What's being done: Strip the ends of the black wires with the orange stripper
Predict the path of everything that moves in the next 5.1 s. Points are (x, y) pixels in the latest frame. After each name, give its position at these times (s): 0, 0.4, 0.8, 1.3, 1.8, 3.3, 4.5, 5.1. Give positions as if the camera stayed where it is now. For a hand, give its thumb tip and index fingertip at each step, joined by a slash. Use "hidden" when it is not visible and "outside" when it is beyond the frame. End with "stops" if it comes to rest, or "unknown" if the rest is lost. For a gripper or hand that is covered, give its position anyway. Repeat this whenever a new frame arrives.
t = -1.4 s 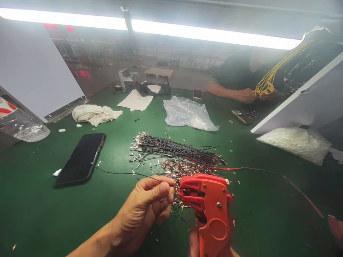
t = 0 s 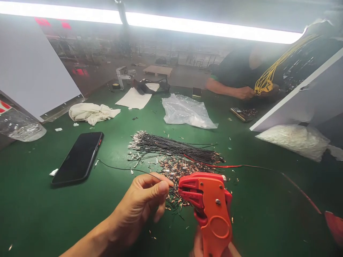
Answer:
orange wire stripper: hidden hidden hidden (213, 221) (231, 200) (208, 205) (208, 200) (208, 200)
single black wire: (137, 170) (137, 169) (137, 169) (131, 155) (149, 168) (145, 168) (150, 170) (149, 168)
left hand: (169, 182)/(168, 189) (170, 183)/(169, 189) (169, 180)/(168, 187) (163, 166)/(158, 176) (180, 186)/(174, 195) (182, 187)/(174, 198) (187, 191)/(180, 202) (187, 189)/(180, 198)

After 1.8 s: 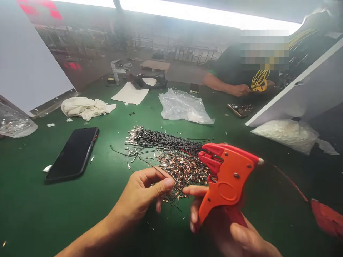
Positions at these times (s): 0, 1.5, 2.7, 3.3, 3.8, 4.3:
orange wire stripper: (226, 190) (205, 196) (204, 192) (204, 191) (207, 199) (214, 193)
single black wire: (146, 162) (142, 162) (147, 164) (146, 163) (132, 154) (132, 161)
left hand: (177, 178)/(171, 187) (179, 180)/(172, 191) (184, 184)/(177, 194) (184, 182)/(177, 191) (172, 170)/(165, 180) (168, 168)/(163, 178)
right hand: (236, 230)/(196, 196) (206, 227)/(181, 204) (201, 214)/(189, 212) (200, 214)/(189, 214) (204, 222)/(190, 218) (209, 223)/(192, 198)

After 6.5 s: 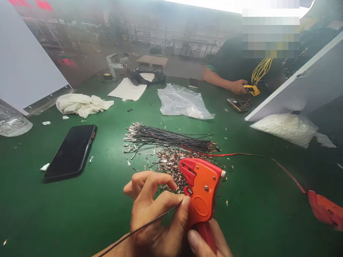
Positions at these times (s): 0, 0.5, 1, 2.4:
orange wire stripper: hidden hidden (216, 195) (206, 210)
single black wire: (134, 232) (138, 214) (132, 200) (125, 156)
left hand: (173, 195)/(184, 208) (171, 190)/(181, 201) (166, 185)/(173, 194) (163, 162)/(161, 172)

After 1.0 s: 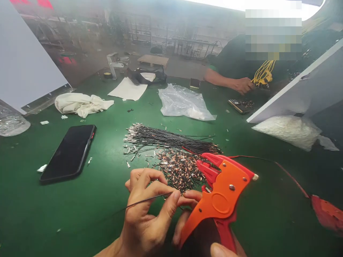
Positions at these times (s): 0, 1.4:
orange wire stripper: (220, 202) (209, 217)
single black wire: (131, 206) (125, 159)
left hand: (166, 189)/(174, 199) (165, 167)/(162, 176)
right hand: (219, 250)/(189, 202) outside/(183, 241)

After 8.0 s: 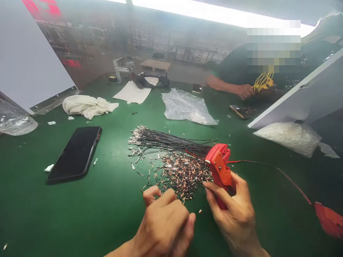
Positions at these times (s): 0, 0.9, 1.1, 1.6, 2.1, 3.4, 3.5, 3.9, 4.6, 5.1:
orange wire stripper: (220, 173) (217, 178) (226, 178) (224, 185) (214, 207) (208, 203) (207, 203) (201, 209) (199, 211) (205, 199)
single black wire: hidden (133, 193) (127, 195) (104, 207) (110, 233) (134, 242) (134, 244) (129, 244) (139, 251) (139, 224)
left hand: (184, 212)/(181, 230) (182, 188)/(179, 211) (174, 185)/(177, 202) (157, 175)/(162, 190) (156, 188)/(155, 217) (169, 195)/(167, 222) (172, 198)/(168, 227) (176, 199)/(177, 230) (178, 204)/(175, 235) (180, 198)/(173, 229)
right hand: (209, 187)/(205, 182) (204, 201)/(199, 204) (211, 203)/(206, 203) (260, 243)/(210, 183) outside/(193, 205) outside/(189, 216) outside/(189, 222) outside/(184, 226) (202, 256)/(175, 224) (213, 225)/(192, 220)

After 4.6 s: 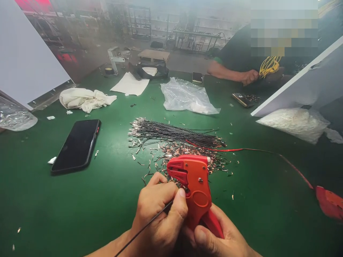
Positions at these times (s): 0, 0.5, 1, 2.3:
orange wire stripper: (197, 196) (204, 185) (216, 176) (215, 174)
single black wire: (139, 233) (139, 209) (143, 212) (141, 173)
left hand: (176, 190)/(174, 218) (179, 185)/(172, 212) (195, 206)/(184, 223) (188, 173)/(184, 191)
right hand: (199, 236)/(174, 209) (211, 208)/(191, 205) (205, 198)/(199, 186) (205, 199)/(198, 190)

